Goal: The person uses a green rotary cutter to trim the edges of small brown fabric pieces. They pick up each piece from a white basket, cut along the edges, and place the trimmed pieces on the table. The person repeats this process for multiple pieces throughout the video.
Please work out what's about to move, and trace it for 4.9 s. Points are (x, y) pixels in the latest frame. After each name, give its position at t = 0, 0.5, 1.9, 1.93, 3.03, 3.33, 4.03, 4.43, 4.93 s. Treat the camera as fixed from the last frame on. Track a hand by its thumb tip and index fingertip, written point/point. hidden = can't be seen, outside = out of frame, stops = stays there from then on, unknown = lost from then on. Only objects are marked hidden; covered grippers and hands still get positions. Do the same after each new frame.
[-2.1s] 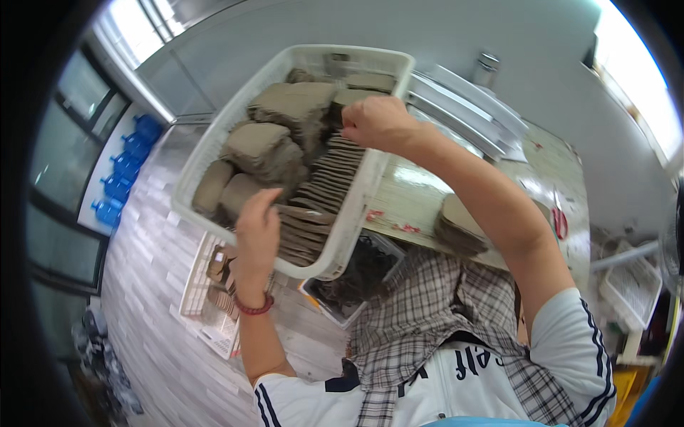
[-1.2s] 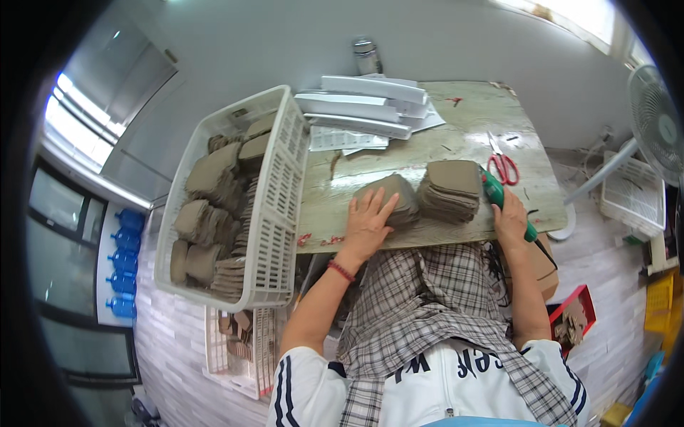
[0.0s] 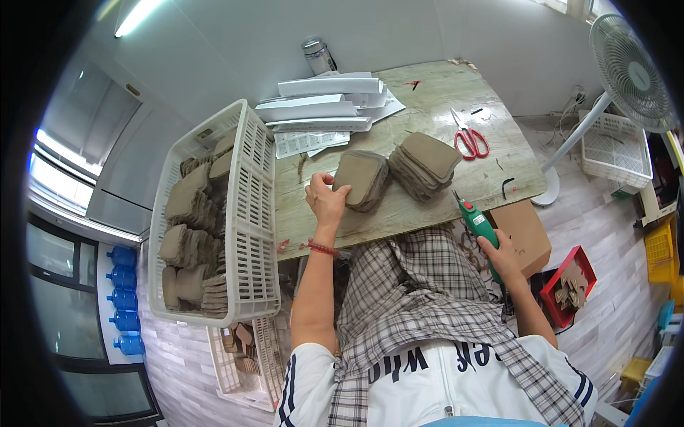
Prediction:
green electric cutter: (480, 227) (462, 235) (435, 236) (436, 236) (438, 226) (441, 224) (446, 242) (439, 249) (428, 245)
brown fabric piece: (358, 175) (359, 176) (358, 194) (359, 194) (380, 205) (390, 212) (377, 236) (377, 245) (383, 255)
left hand: (348, 188)/(330, 180) (351, 184)/(338, 187) (370, 207)/(348, 192) (370, 207)/(348, 192) (392, 220)/(372, 201) (402, 228)/(384, 208) (372, 250)/(372, 219) (368, 260)/(373, 228) (374, 268)/(382, 238)
right hand: (479, 240)/(484, 237) (464, 252)/(471, 245) (442, 257)/(445, 246) (442, 256)/(445, 246) (442, 248)/(447, 238) (445, 244)/(449, 235) (456, 264)/(461, 244) (449, 272)/(454, 248) (439, 265)/(442, 249)

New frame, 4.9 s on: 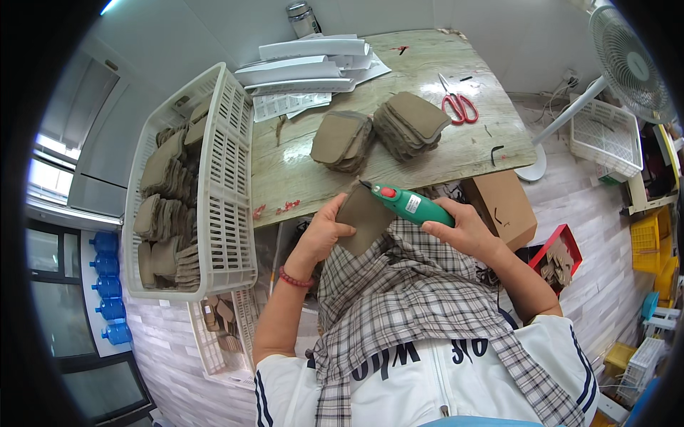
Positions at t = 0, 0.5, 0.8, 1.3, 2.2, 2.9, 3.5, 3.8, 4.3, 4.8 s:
green electric cutter: (414, 206) (421, 218) (417, 223) (412, 228) (401, 236) (414, 227) (405, 232) (402, 233) (394, 227) (405, 203)
brown fabric piece: (364, 218) (341, 226) (333, 227) (349, 234) (354, 248) (336, 235) (330, 233) (334, 235) (343, 235) (293, 183)
left hand: (355, 232)/(364, 200) (338, 224)/(336, 208) (330, 219)/(325, 209) (349, 225)/(347, 216) (350, 242)/(354, 232) (325, 226)/(327, 218) (316, 223)/(318, 214) (322, 224)/(324, 216) (332, 222)/(334, 216) (285, 173)/(271, 162)
right hand: (426, 228)/(428, 212) (435, 236)/(434, 222) (431, 241)/(430, 225) (427, 248)/(428, 226) (415, 252)/(415, 234) (426, 246)/(428, 224) (421, 251)/(423, 230) (418, 252)/(421, 230) (409, 246)/(412, 226) (413, 221)/(419, 211)

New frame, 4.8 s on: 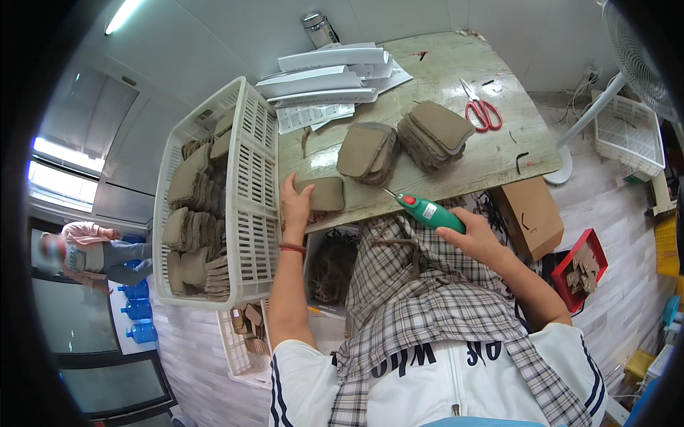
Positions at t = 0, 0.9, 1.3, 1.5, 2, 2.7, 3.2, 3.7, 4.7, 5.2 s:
green electric cutter: (432, 215) (430, 199) (428, 199) (429, 196) (434, 188) (451, 195) (447, 212) (439, 210) (437, 230) (429, 230)
brown fabric piece: (363, 149) (336, 159) (349, 162) (354, 165) (376, 173) (379, 195) (378, 209) (388, 222) (366, 230) (382, 243)
left hand: (314, 184)/(299, 172) (345, 168)/(331, 160) (360, 171)/(340, 163) (367, 174)/(346, 165) (387, 183)/(370, 171) (384, 207)/(375, 184) (374, 223)/(370, 193) (382, 236)/(383, 205) (362, 220)/(359, 210) (380, 233)/(380, 223)
right hand: (439, 233)/(446, 222) (439, 219)/(444, 210) (437, 220)/(442, 212) (437, 218)/(443, 211) (440, 210)/(447, 205) (462, 218)/(463, 207) (458, 234)/(462, 210) (450, 232)/(452, 216) (450, 250)/(452, 232) (443, 249)/(444, 228)

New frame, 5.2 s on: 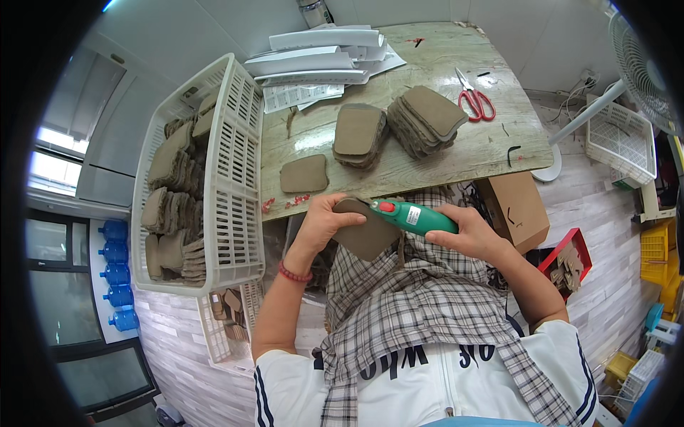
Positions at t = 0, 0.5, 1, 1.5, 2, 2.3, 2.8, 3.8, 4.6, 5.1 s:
green electric cutter: (415, 218) (416, 208) (438, 202) (429, 188) (427, 185) (431, 178) (443, 176) (436, 203) (434, 218) (427, 225)
brown fabric piece: (366, 230) (300, 180) (299, 171) stops
brown fabric piece: (358, 129) (358, 129) (361, 120) (332, 130) (348, 140) (367, 148) (378, 171) (373, 197) (351, 216) (357, 226)
left hand: (363, 219)/(363, 209) (295, 177)/(293, 167) (363, 141)/(337, 129) (343, 146)/(325, 134) (361, 152)/(343, 141) (378, 163)/(362, 147) (383, 189)/(371, 170) (368, 215)/(367, 185) (344, 206)/(339, 197) (351, 211)/(348, 205)
right hand: (430, 239)/(430, 217) (428, 229)/(427, 216) (443, 220)/(446, 216) (434, 213)/(441, 198) (432, 211)/(439, 198) (436, 203)/(442, 192) (450, 203)/(451, 192) (446, 228)/(451, 208) (448, 237)/(447, 222) (441, 246)/(443, 224)

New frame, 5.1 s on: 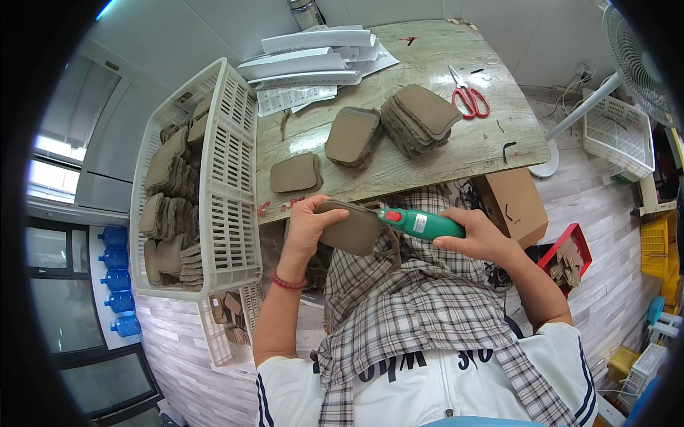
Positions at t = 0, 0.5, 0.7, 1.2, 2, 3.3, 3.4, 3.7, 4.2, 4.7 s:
green electric cutter: (422, 224) (411, 225) (403, 224) (420, 209) (420, 189) (423, 175) (423, 175) (434, 181) (434, 206) (424, 205)
brown fabric piece: (351, 227) (364, 240) (366, 245) (297, 173) (289, 175) stops
brown fabric piece: (352, 133) (352, 133) (352, 133) (352, 133) (325, 146) (368, 168) (368, 167) (364, 180) (363, 198) (373, 214)
left hand: (346, 213)/(342, 206) (363, 228)/(361, 220) (364, 232)/(365, 220) (290, 160)/(276, 150) (336, 158)/(317, 148) (381, 181)/(367, 168) (382, 182)/(368, 169) (373, 194)/(362, 175) (359, 217)/(357, 188) (366, 231)/(368, 205)
right hand: (437, 245)/(438, 223) (426, 246)/(427, 221) (420, 243)/(419, 222) (429, 228)/(430, 219) (428, 212)/(433, 202) (429, 199)/(433, 192) (429, 199)/(433, 191) (442, 205)/(443, 197) (446, 228)/(450, 206) (435, 227)/(437, 211)

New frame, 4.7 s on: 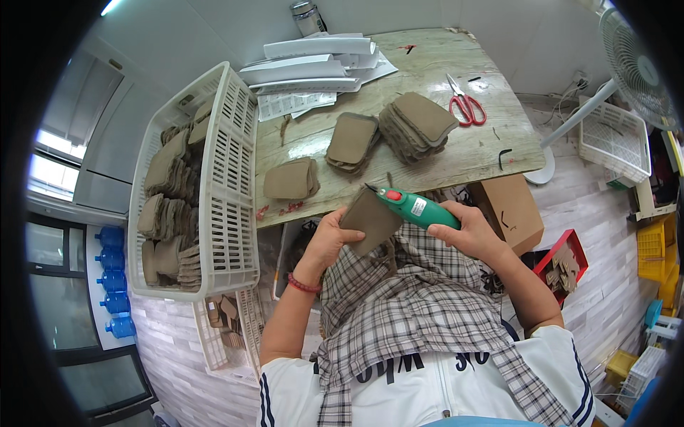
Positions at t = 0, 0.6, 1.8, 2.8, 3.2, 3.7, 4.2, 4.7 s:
green electric cutter: (420, 210) (424, 224) (403, 224) (427, 208) (422, 198) (404, 193) (411, 184) (421, 177)
brown fabric piece: (370, 219) (344, 222) (357, 236) (284, 178) stops
brown fabric piece: (352, 138) (352, 138) (352, 138) (355, 135) (323, 137) (319, 152) (348, 161) (364, 174)
left hand: (363, 236)/(365, 210) (334, 211)/(332, 205) (352, 225)/(355, 217) (352, 153)/(330, 141) (330, 154)/(315, 149) (335, 167)/(321, 157) (362, 177)/(349, 163) (374, 192)/(363, 179)
right hand: (431, 232)/(433, 216) (437, 242)/(436, 229) (418, 242)/(418, 222) (433, 225)/(437, 223) (428, 218)/(432, 212) (412, 215)/(418, 204) (417, 207)/(424, 197) (428, 199)/(431, 195)

